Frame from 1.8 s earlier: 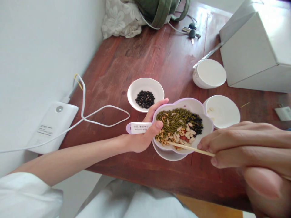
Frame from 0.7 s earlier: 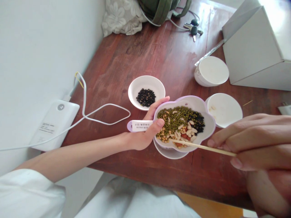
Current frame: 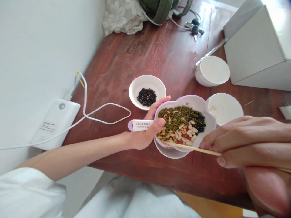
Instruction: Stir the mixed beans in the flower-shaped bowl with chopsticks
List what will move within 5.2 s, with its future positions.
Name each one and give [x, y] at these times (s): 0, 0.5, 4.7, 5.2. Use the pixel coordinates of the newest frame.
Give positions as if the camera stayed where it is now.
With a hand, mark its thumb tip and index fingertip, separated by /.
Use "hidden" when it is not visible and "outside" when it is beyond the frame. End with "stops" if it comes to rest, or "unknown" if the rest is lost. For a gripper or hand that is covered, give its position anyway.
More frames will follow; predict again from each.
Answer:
pair of wooden chopsticks: [219, 154] [222, 151] [216, 149] [213, 146]
left hand: [166, 120]/[171, 97] [165, 120]/[171, 96] [166, 120]/[176, 100] [166, 120]/[176, 100]
right hand: [240, 181]/[225, 168] [239, 196]/[229, 162] [252, 181]/[222, 160] unknown

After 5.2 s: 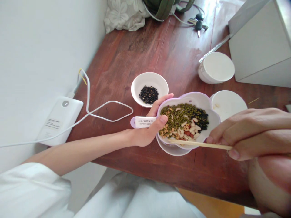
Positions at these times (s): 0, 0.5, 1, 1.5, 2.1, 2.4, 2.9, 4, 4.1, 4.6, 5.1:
pair of wooden chopsticks: [220, 142] [217, 139] [214, 136] [218, 140] [226, 140] [218, 142] [219, 144] [222, 145] [221, 144] [220, 145] [220, 142]
left hand: [171, 116]/[180, 97] [170, 116]/[176, 93] [171, 116]/[175, 93] [171, 116]/[176, 94] [171, 116]/[177, 94] [170, 116]/[180, 97] [171, 116]/[180, 97] [172, 117]/[180, 98] [172, 118]/[180, 98] [172, 117]/[181, 97] [171, 117]/[180, 100]

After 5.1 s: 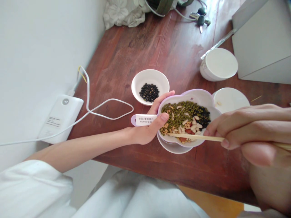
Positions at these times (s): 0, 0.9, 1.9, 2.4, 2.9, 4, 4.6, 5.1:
pair of wooden chopsticks: [221, 139] [219, 139] [220, 137] [222, 141] [221, 138] [221, 141] [221, 140] [233, 145]
left hand: [171, 114]/[180, 97] [172, 114]/[182, 96] [170, 114]/[179, 95] [171, 113]/[181, 91] [171, 114]/[182, 96] [172, 113]/[181, 93] [171, 113]/[180, 93] [172, 114]/[178, 93]
right hand: [243, 160]/[226, 148] [232, 152]/[226, 149] [231, 146]/[223, 144] [239, 155]/[229, 153] [239, 153]/[230, 150] [241, 162]/[227, 153] [244, 160]/[228, 152] [261, 157]/[240, 156]

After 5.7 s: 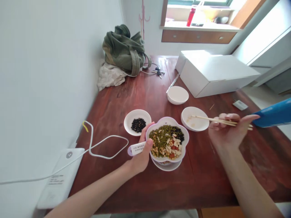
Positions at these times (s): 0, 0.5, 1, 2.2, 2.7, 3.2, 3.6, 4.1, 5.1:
purple flower-shaped bowl of mixed beans: [167, 140] [165, 140] [166, 142] [188, 143] [177, 132] [173, 144] [165, 141] [162, 139] [165, 141]
pair of wooden chopsticks: [222, 122] [205, 124] [189, 133] [207, 122] [191, 117] [174, 111] [171, 111] [200, 146] [193, 153]
left hand: [151, 138]/[153, 124] [148, 138]/[149, 123] [146, 140]/[153, 123] [167, 170]/[162, 130] [144, 137]/[156, 128] [140, 138]/[159, 130] [145, 145]/[159, 133] [140, 136]/[154, 131] [143, 133]/[155, 127]
right hand: [251, 121]/[231, 128] [210, 127]/[199, 130] [181, 137]/[183, 137] [200, 123]/[197, 124] unknown

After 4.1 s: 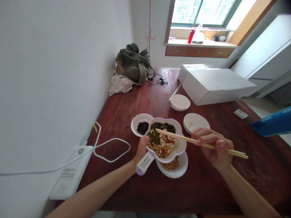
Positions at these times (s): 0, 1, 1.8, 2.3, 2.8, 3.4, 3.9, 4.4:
purple flower-shaped bowl of mixed beans: [165, 140] [169, 142] [169, 142] [170, 142] [171, 143] [169, 141] stops
pair of wooden chopsticks: [199, 143] [194, 150] [199, 150] [205, 152] [207, 152] [203, 147] [203, 148] [201, 147]
left hand: [146, 135]/[158, 133] [149, 133]/[159, 129] [151, 133]/[161, 129] [152, 134]/[161, 131] [151, 131]/[159, 129] [151, 131]/[160, 129] [152, 133]/[161, 133] [152, 134]/[161, 133]
right hand: [219, 142]/[196, 144] [200, 153]/[194, 152] [206, 154]/[200, 153] [210, 155]/[205, 154] [207, 155]/[205, 155] [201, 142]/[201, 148] [203, 141]/[202, 148] [202, 140]/[200, 147]

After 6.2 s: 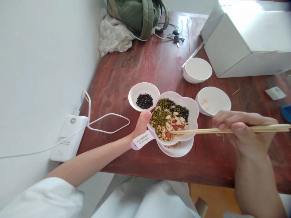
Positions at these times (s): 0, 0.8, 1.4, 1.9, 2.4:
pair of wooden chopsticks: [228, 130] [213, 124] [209, 124] stops
right hand: [229, 126]/[223, 131] [221, 116]/[213, 124] [219, 114]/[212, 124] [224, 114]/[214, 124] [225, 114]/[215, 125]

